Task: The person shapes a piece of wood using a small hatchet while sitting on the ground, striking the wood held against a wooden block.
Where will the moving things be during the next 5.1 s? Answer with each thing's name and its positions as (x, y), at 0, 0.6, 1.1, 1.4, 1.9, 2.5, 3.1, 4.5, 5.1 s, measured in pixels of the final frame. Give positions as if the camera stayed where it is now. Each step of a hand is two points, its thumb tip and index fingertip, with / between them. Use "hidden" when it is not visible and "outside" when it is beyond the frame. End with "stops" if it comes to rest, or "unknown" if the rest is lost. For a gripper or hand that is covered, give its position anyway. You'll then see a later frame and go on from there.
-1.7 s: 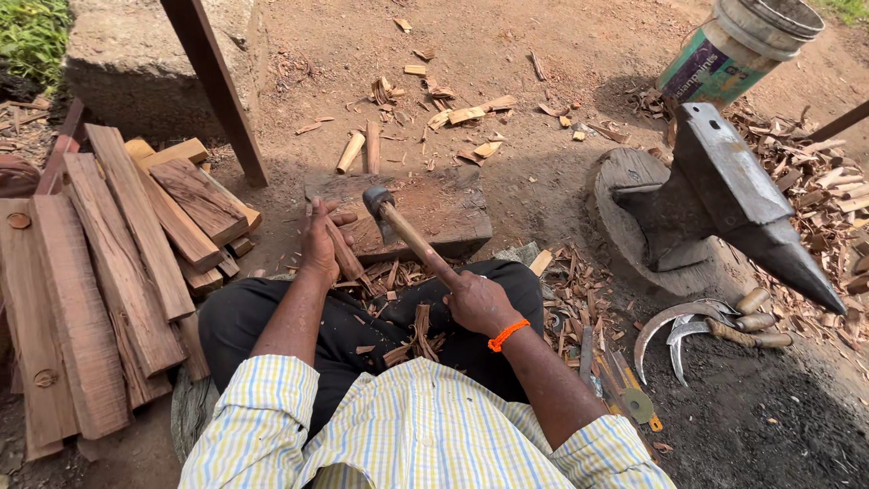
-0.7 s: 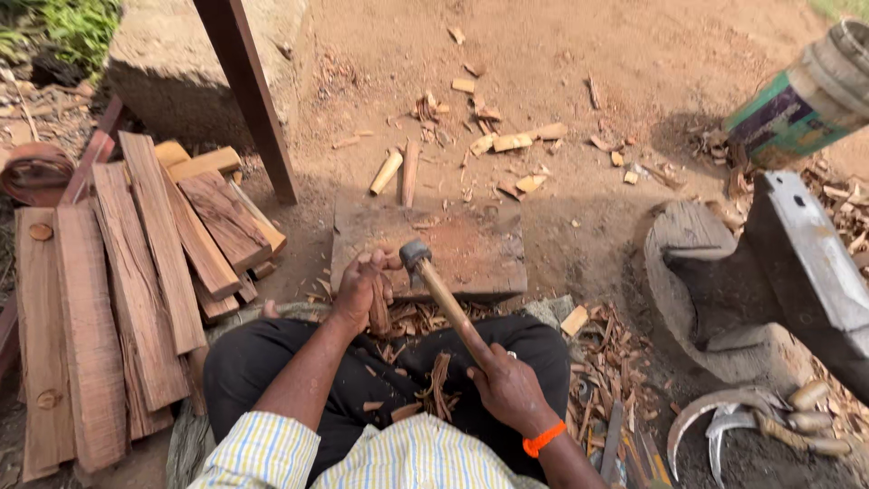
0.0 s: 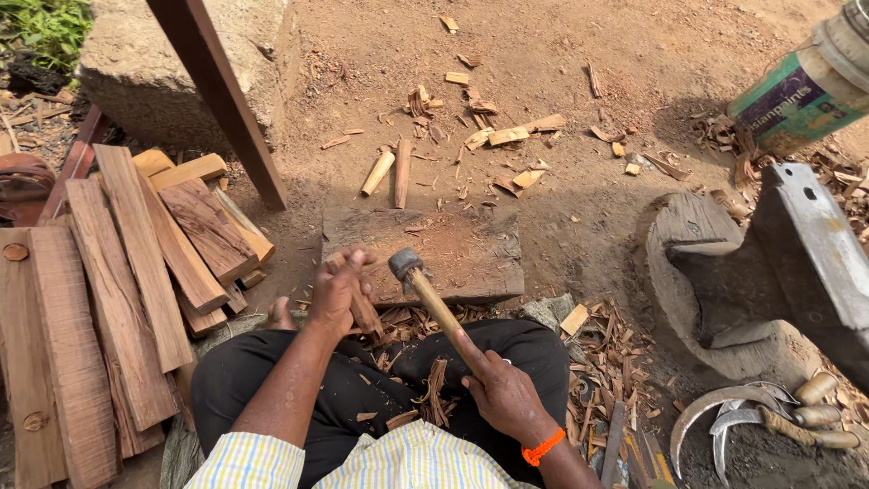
small hatchet with wooden handle: (436, 306) (427, 309) (440, 315) (434, 315) (439, 315) (441, 314) (440, 314) (435, 345) (435, 345)
short reddish-brown piece of wood: (361, 306) (303, 255) (361, 267) (380, 286) (383, 286) (386, 298) (386, 303) (393, 304) (394, 301)
left hand: (354, 250)/(360, 245) (254, 207)/(287, 211) (331, 230)/(356, 242) (373, 241)/(388, 259) (378, 242)/(391, 259) (384, 249)/(404, 267) (396, 259)/(402, 280) (404, 270)/(408, 280) (406, 268)/(412, 277)
right hand: (467, 380)/(463, 326) (464, 385)/(458, 332) (468, 388)/(465, 328) (460, 388)/(459, 327) (462, 387)/(463, 327) (463, 385)/(462, 325) (464, 383)/(462, 326) (473, 442)/(468, 326) (456, 440)/(448, 330)

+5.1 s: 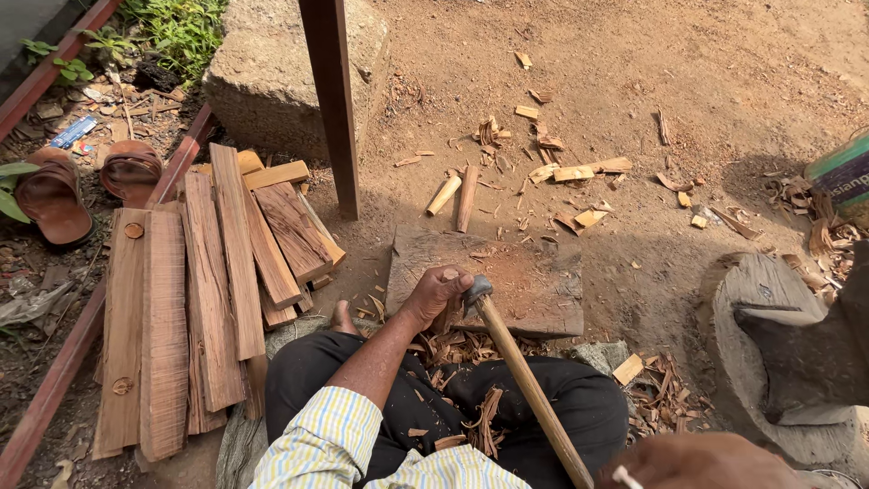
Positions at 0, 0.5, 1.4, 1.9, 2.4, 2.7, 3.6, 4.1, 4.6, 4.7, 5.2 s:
small hatchet with wooden handle: (511, 353) (497, 337) (495, 333) (499, 335) (497, 323) (493, 330) (533, 284) (519, 289) (520, 288) (474, 295) (470, 291)
short reddish-brown piece of wood: (448, 310) (447, 315) (422, 272) (438, 280) (435, 272) (434, 279) (438, 286) (438, 286) (437, 288) (434, 300) (432, 297)
left hand: (467, 279)/(467, 289) (466, 285)/(467, 294) (400, 233)/(416, 248) (439, 242)/(445, 255) (423, 233)/(436, 248) (431, 242)/(439, 251) (446, 251)/(446, 265) (447, 250)/(446, 263) (447, 253)/(446, 265) (445, 253)/(445, 265) (440, 251)/(440, 263)
right hand: (532, 453)/(543, 342) (496, 391)/(502, 323) (501, 387)/(506, 327) (501, 389)/(508, 329) (503, 384)/(509, 324) (495, 377)/(501, 315) (519, 339)/(544, 266) (501, 336)/(518, 266) (501, 334)/(508, 265) (490, 344)/(487, 279) (485, 337)/(489, 273)

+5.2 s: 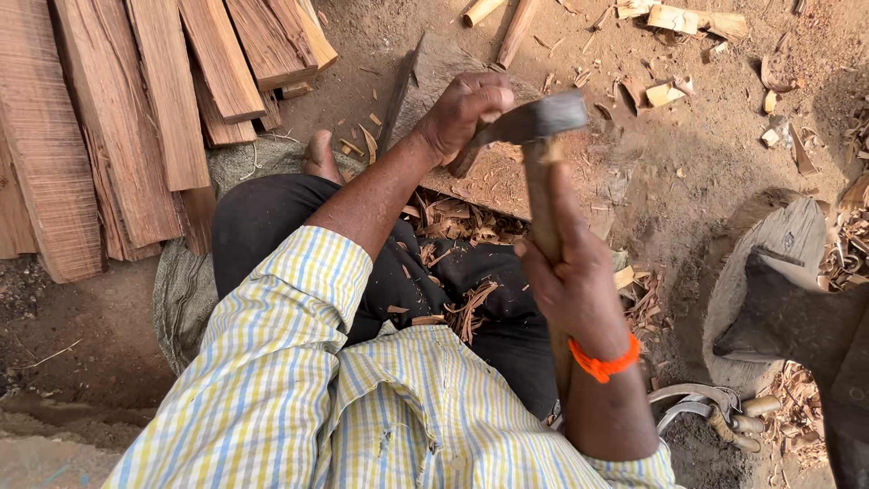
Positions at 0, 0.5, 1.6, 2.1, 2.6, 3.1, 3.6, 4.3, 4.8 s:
small hatchet with wooden handle: (540, 183) (533, 184) (527, 198) (527, 204) (508, 212) (551, 263) (551, 263) (517, 218) (591, 195)
short reddish-brown piece of wood: (466, 156) (468, 154) (477, 135) (475, 131) (479, 126) (485, 130) (482, 124) (483, 131) (481, 146)
left hand: (502, 96)/(493, 111) (503, 93)/(495, 111) (498, 82)/(493, 102) (491, 73)/(488, 94) (493, 69)/(493, 93) (502, 82)/(493, 103) (490, 68)/(482, 86) (508, 72)/(505, 95) (517, 92)/(515, 108)
right hand: (533, 249)/(587, 174) (535, 248)/(580, 174) (521, 257)/(551, 181) (515, 261)/(545, 188) (497, 255)/(530, 188) (693, 391)/(703, 357) outside (511, 271)/(534, 199) (568, 252)/(634, 165)

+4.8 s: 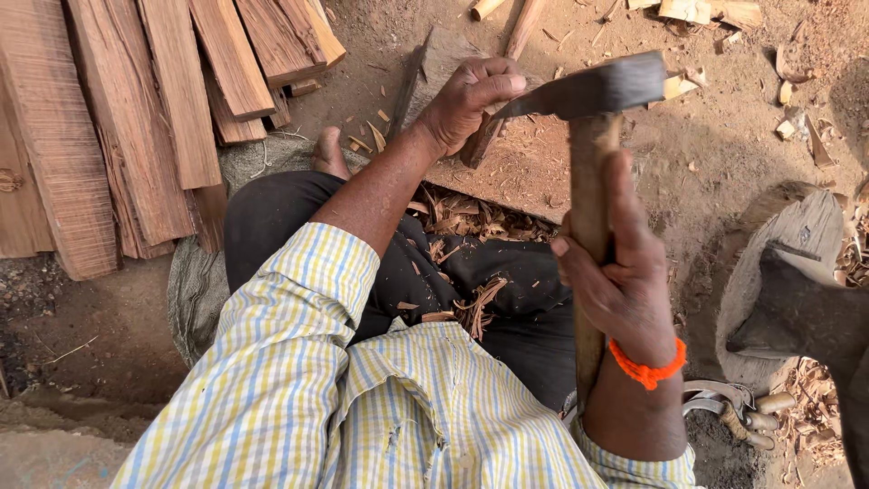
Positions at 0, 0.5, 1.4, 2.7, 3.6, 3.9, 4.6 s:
small hatchet with wooden handle: (591, 183) (562, 180) (547, 182) (622, 199) (637, 214) (574, 189) (610, 200)
left hand: (518, 81)/(516, 98) (519, 77)/(510, 96) (514, 69)/(509, 89) (527, 84)/(518, 106) (524, 64)/(514, 102) (529, 67)/(515, 105) (523, 61)/(511, 101)
right hand: (568, 244)/(635, 153) (548, 245)/(588, 164) (535, 239)/(571, 160) (578, 253)/(658, 178) (583, 268)/(682, 196) (552, 244)/(604, 164) (567, 253)/(637, 184)

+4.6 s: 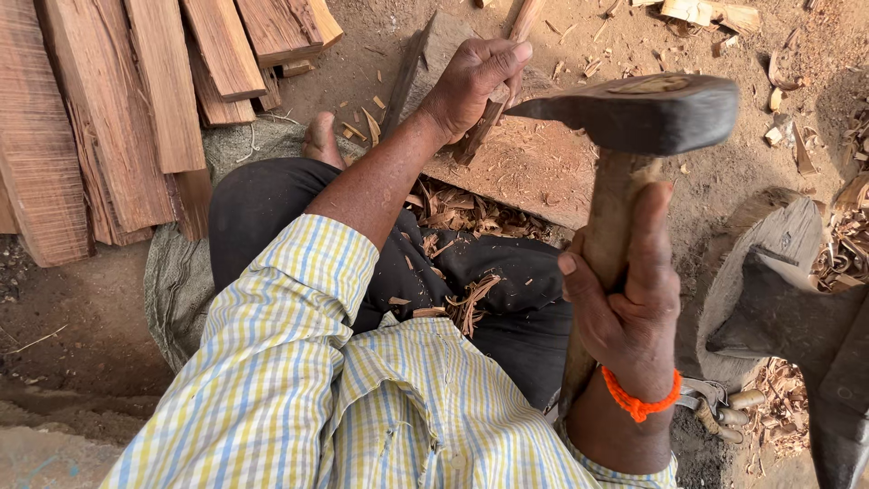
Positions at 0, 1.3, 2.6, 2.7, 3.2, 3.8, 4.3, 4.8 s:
small hatchet with wooden handle: (615, 204) (526, 205) (550, 193) (589, 196) (599, 204) (535, 192) (510, 199) (523, 204)
short reddish-brown piece of wood: (482, 128) (477, 110) (482, 122) (478, 120) (478, 123) (479, 116) (485, 113) (485, 104)
left hand: (526, 57)/(510, 97) (489, 20)/(498, 75) (517, 51)/(505, 79) (515, 49)/(501, 80) (516, 55)/(503, 84) (509, 44)/(498, 73) (505, 52)/(498, 73) outside/(496, 56)
right hand: (566, 256)/(644, 190) (509, 256)/(543, 186) (533, 251)/(569, 176) (550, 252)/(606, 178) (551, 251)/(618, 177) (526, 247)/(571, 173) (504, 253)/(531, 181) (505, 252)/(544, 186)

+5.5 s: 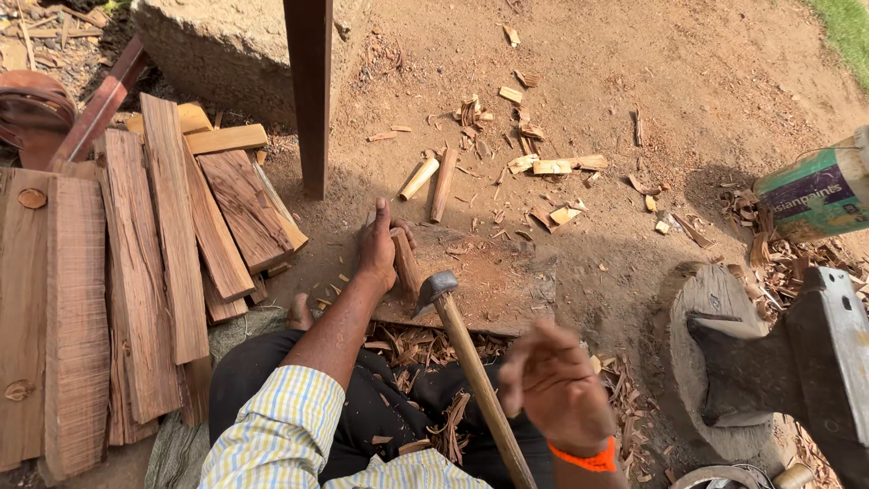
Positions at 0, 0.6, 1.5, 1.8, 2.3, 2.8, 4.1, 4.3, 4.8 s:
small hatchet with wooden handle: (468, 357) (468, 357) (468, 357) (468, 357) (456, 360) (458, 348) (468, 378) (470, 372) (504, 346)
short reddish-brown piece of wood: (405, 262) (364, 347) outside outside outside outside (405, 316) (408, 307) (406, 317)
left hand: (377, 202)/(401, 230) (395, 315)/(360, 325) outside outside outside (448, 461)/(420, 446) (414, 262)/(414, 279) (408, 256)/(417, 275) (422, 264)/(424, 280)
right hand: (609, 402)/(535, 334) (413, 474)/(407, 436) outside outside (503, 481)/(505, 429) (493, 470)/(500, 410) (465, 429)/(477, 359) (468, 422)/(478, 354) (485, 400)/(506, 327)

